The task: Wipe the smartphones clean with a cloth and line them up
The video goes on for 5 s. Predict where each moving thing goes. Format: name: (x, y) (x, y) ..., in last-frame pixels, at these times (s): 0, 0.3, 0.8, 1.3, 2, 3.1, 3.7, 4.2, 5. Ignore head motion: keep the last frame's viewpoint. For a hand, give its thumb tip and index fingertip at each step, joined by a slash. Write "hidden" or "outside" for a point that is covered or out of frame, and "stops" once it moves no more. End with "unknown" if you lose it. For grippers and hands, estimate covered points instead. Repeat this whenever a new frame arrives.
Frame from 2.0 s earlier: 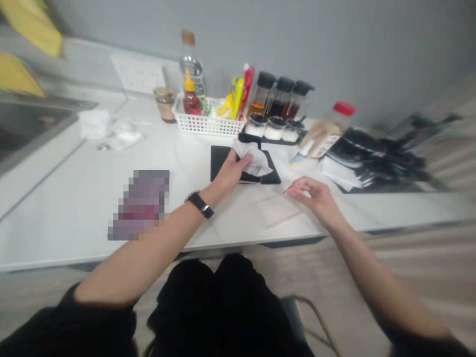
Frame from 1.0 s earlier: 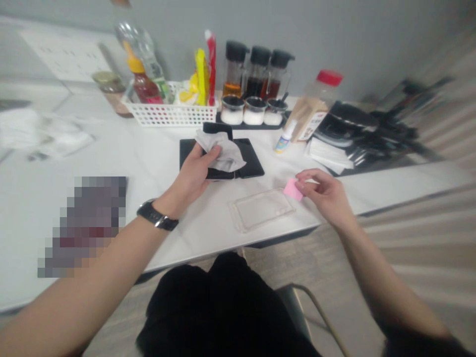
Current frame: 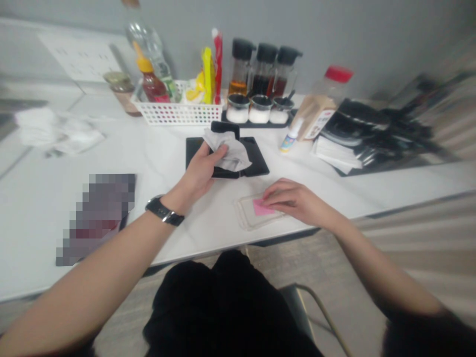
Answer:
white wiping cloth: (231, 152) (230, 151) (230, 153) (234, 159) (320, 179) (290, 206) (290, 205) (289, 205) (286, 201)
lilac smartphone: (226, 151) (226, 150) (227, 152) (239, 159) stops
pink sticky note: (263, 206) (261, 205) (266, 204) (271, 198) (271, 198) (268, 204) stops
left hand: (228, 145)/(228, 138) (227, 147)/(229, 139) (229, 147)/(230, 139) (243, 162)/(244, 152) (240, 144)/(246, 151) stops
right hand: (268, 208)/(260, 208) (267, 214)/(260, 208) (271, 214)/(266, 206) (248, 183)/(236, 172) (326, 162)/(318, 178) (275, 211)/(267, 203) (276, 209)/(271, 207) (277, 207)/(269, 207) (272, 206)/(263, 202)

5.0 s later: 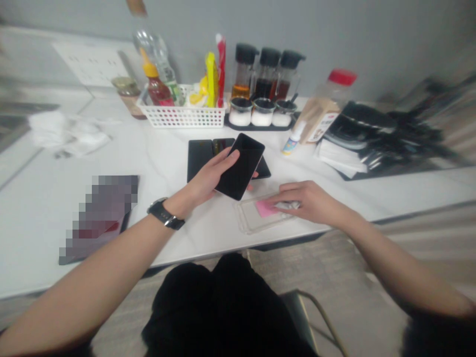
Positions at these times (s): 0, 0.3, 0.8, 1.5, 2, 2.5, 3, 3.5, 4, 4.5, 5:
white wiping cloth: (288, 205) (282, 204) (288, 204) (285, 202) (284, 207) (286, 205) (318, 171) (318, 185) (325, 189) (335, 200) (313, 203)
lilac smartphone: (240, 166) (240, 166) (240, 166) (240, 165) (241, 166) (241, 166) (246, 179) (277, 199) (285, 197) (273, 206) (280, 208)
clear phone case: (266, 212) (266, 212) (266, 212) (266, 212) (266, 212) (266, 212) (266, 212) (266, 212) (272, 205) (263, 208) (267, 211)
left hand: (242, 149)/(250, 155) (242, 149)/(251, 155) (241, 149)/(250, 155) (243, 150)/(250, 156) (242, 149)/(252, 155) (243, 150)/(252, 156) (254, 174)/(258, 165) (292, 198)/(296, 186) (299, 217)/(290, 185) (278, 222)/(272, 190) (283, 225)/(281, 197)
right hand: (274, 210)/(264, 205) (270, 214)/(261, 204) (275, 216)/(266, 206) (273, 207)/(266, 206) (272, 218)/(263, 208) (273, 216)/(263, 206) (303, 171)/(301, 167) (303, 206)/(289, 172) (308, 209)/(296, 183) (322, 208)/(309, 190) (302, 220)/(290, 193)

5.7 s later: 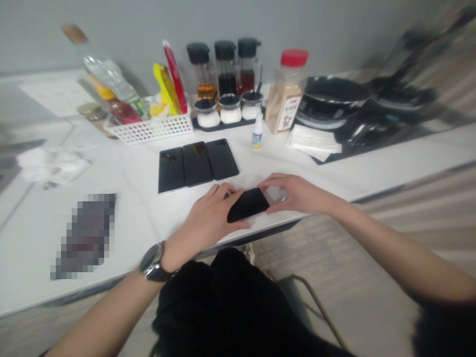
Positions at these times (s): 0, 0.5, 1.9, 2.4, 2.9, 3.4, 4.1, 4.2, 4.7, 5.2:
white wiping cloth: (276, 194) (272, 191) (273, 195) (252, 198) (230, 209) (228, 210) (242, 206) (234, 206) (224, 211) (228, 207)
lilac smartphone: (246, 205) (245, 205) (236, 208) (233, 211) (236, 207) (236, 208) (230, 211) (231, 210) (236, 206) (237, 205)
left hand: (249, 222)/(244, 194) (252, 227)/(241, 185) (219, 230)/(215, 209) (225, 232)/(212, 196) (220, 229)/(209, 195) (219, 228)/(210, 195) (228, 232)/(209, 196) (225, 230)/(210, 196) stops
right hand: (264, 214)/(254, 191) (265, 210)/(260, 189) (264, 213)/(254, 183) (252, 202)/(245, 188) (208, 250)/(208, 216) (206, 253)/(207, 218) (237, 228)/(232, 203) (216, 245)/(218, 208) (204, 267)/(211, 211) (203, 268)/(214, 208)

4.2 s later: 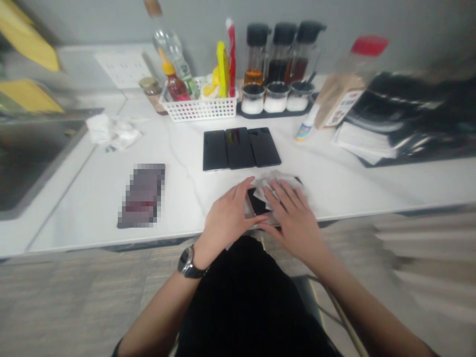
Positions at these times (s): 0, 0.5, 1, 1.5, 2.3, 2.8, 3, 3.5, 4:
white wiping cloth: (277, 192) (268, 195) (272, 192) (267, 196) (280, 191) (267, 196) (290, 189) (291, 185) (282, 190)
right hand: (255, 226)/(260, 192) (244, 243)/(255, 193) (243, 243)/(257, 190) (239, 251)/(250, 195) (246, 235)/(262, 186) (241, 247)/(253, 194) (266, 220)/(275, 184) (264, 214)/(278, 180) (248, 229)/(266, 185)

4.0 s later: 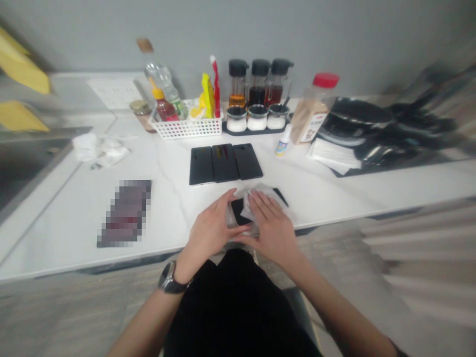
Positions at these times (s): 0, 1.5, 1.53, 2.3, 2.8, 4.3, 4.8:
white wiping cloth: (264, 201) (267, 204) (268, 202) (245, 197) (249, 202) (240, 188) (227, 210)
lilac smartphone: (257, 205) (253, 209) (253, 208) (251, 198) (255, 186) (225, 200) (230, 199)
clear phone case: (257, 206) (253, 210) (253, 209) (251, 198) (255, 186) (225, 200) (230, 199)
left hand: (246, 224)/(236, 190) (247, 226)/(237, 192) (247, 225)/(237, 194) (233, 205)/(231, 216) (245, 210)/(242, 208) (217, 219)/(219, 218) (215, 224)/(217, 224)
right hand: (233, 241)/(249, 197) (261, 223)/(258, 195) (263, 221)/(257, 196) (260, 206)/(245, 185) (252, 216)/(242, 188) (224, 231)/(222, 188) (222, 239)/(215, 200)

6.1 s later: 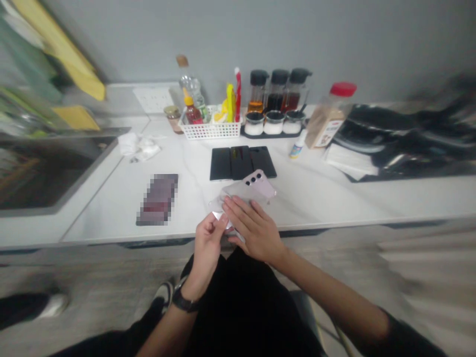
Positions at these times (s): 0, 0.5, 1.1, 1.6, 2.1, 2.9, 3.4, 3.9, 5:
white wiping cloth: (234, 203) (250, 195) (243, 187) (287, 161) (275, 166) (280, 165) (280, 165) (280, 163) (250, 173)
lilac smartphone: (243, 195) (205, 187) (218, 184) (204, 165) (195, 154) (196, 161) stops
clear phone case: (243, 195) (205, 187) (218, 184) (204, 166) (196, 155) (197, 162) stops
pink sticky note: (224, 196) (209, 190) hidden hidden hidden hidden hidden hidden hidden
white-backed smartphone: (220, 164) (220, 164) (220, 164) (220, 164) (220, 164) (220, 164) (220, 164) (222, 162) (237, 185)
left hand: (229, 214)/(230, 211) (196, 206)/(196, 201) (223, 192)/(232, 190) unknown
right hand: (230, 235)/(224, 205) (239, 165)/(233, 173) (226, 169)/(220, 160) (286, 130)/(279, 135) (266, 147)/(262, 153) (270, 144)/(266, 150) (270, 144)/(266, 151) (270, 143)/(266, 150) (256, 176)/(245, 172)

